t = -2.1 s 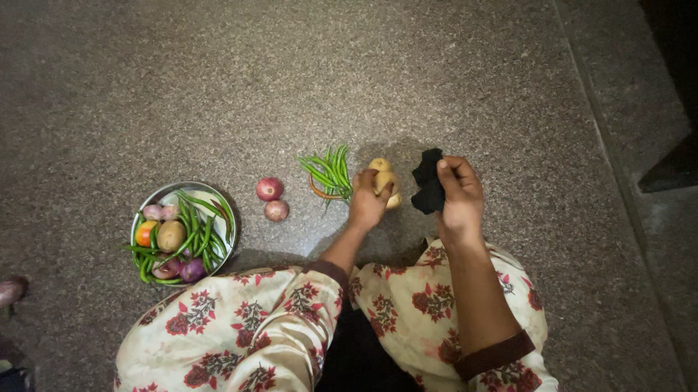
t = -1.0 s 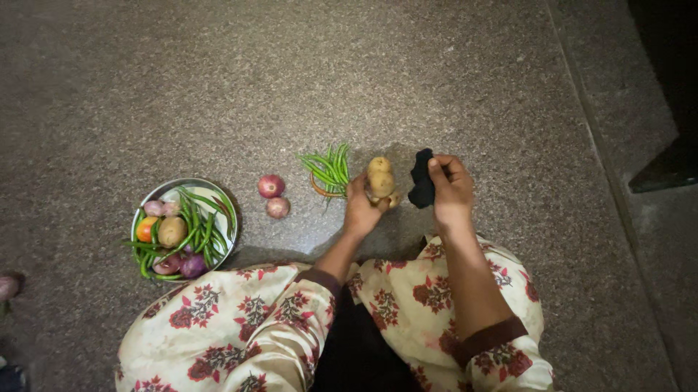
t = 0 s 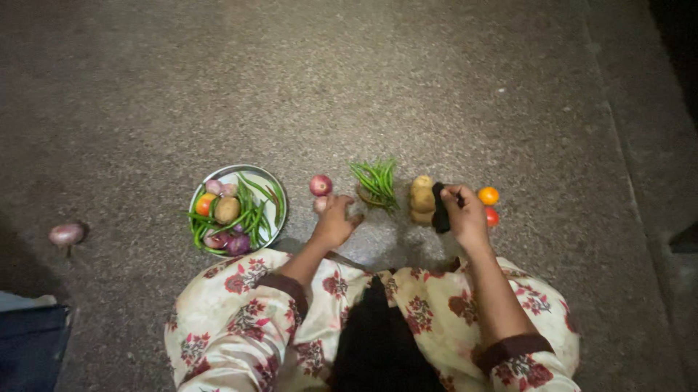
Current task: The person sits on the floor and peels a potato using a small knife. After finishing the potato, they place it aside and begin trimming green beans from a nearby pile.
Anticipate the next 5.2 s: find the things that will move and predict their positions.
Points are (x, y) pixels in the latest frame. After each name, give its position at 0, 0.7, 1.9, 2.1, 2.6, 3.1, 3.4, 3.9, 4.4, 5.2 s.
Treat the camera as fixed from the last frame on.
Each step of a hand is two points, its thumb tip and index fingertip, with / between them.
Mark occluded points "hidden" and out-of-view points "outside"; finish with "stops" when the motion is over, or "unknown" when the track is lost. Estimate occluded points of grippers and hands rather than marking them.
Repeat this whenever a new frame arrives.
black cloth: (440, 208) (397, 236) (391, 234) (390, 234) (389, 233) (390, 232) (389, 234) (392, 236) (386, 228) (381, 248)
small bunch of green and reddish chilies: (268, 193) (268, 193) hidden hidden hidden hidden (277, 191) (266, 175) (336, 207) (372, 218)
long green chili: hidden hidden hidden hidden hidden hidden hidden hidden (277, 217) (296, 220)
left hand: (362, 217)/(351, 199) (254, 195)/(250, 186) (275, 186)/(267, 181) (272, 183)/(268, 179) (271, 187)/(269, 188) (281, 190)/(269, 191) (283, 187)/(267, 190) (264, 165)/(261, 174) (338, 209)/(337, 207) (366, 214)/(367, 215)
right hand: (444, 194)/(443, 194) (388, 226)/(391, 222) (382, 228)/(385, 226) (382, 228)/(384, 224) (381, 228)/(384, 224) (381, 228)/(384, 224) (382, 227)/(383, 222) (382, 226)/(384, 220) (381, 219)/(380, 202) (365, 231)/(366, 220)

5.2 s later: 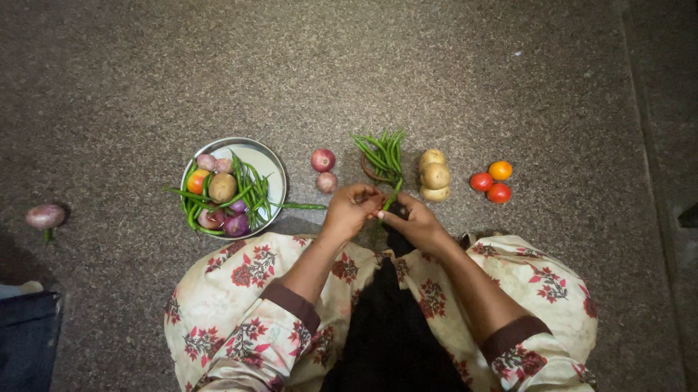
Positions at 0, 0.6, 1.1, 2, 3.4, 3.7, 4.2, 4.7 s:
black cloth: (398, 234) (398, 234) (409, 223) (406, 220) (391, 199) (391, 205) (394, 208) (393, 211)
small bunch of green and reddish chilies: (388, 201) (386, 202) (406, 191) (397, 194) (388, 180) (393, 184) stops
left hand: (380, 197)/(381, 198) (382, 188)/(382, 188) (388, 207)/(388, 213) (393, 211)/(392, 208) (383, 199)/(386, 197) (388, 205)/(392, 201) (385, 216)/(388, 209) (381, 221)/(380, 219)
right hand: (381, 216)/(380, 203) (378, 219)/(372, 210) (397, 196)/(403, 205) (402, 198)/(403, 193) (402, 202)/(400, 176) (394, 204)/(393, 189) (395, 202)/(396, 194) (389, 209)/(389, 204)

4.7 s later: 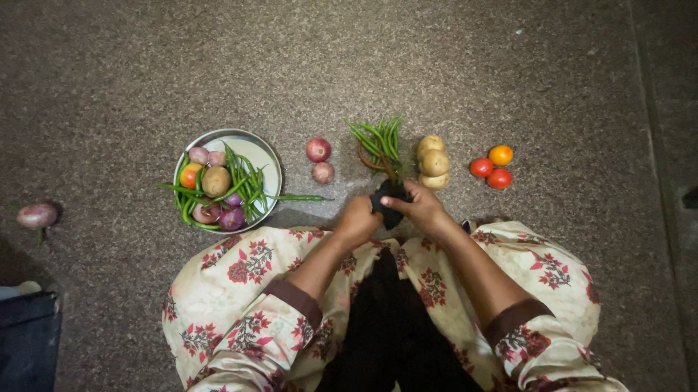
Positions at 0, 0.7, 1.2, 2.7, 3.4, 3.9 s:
black cloth: (389, 203) (393, 195) (391, 185) (414, 162) (403, 189) (388, 202)
small bunch of green and reddish chilies: (392, 180) (399, 177) (395, 177) (387, 194) (397, 166) (387, 176)
left hand: (378, 213)/(377, 210) (383, 211)/(388, 208) (377, 206)/(375, 206) (377, 211)/(373, 214) (389, 199)/(389, 206) (381, 214)/(378, 216)
right hand: (385, 201)/(386, 195) (391, 189)/(392, 186) (387, 181)/(390, 178) (412, 154)/(411, 149) (405, 189)/(401, 176) (386, 195)/(380, 192)

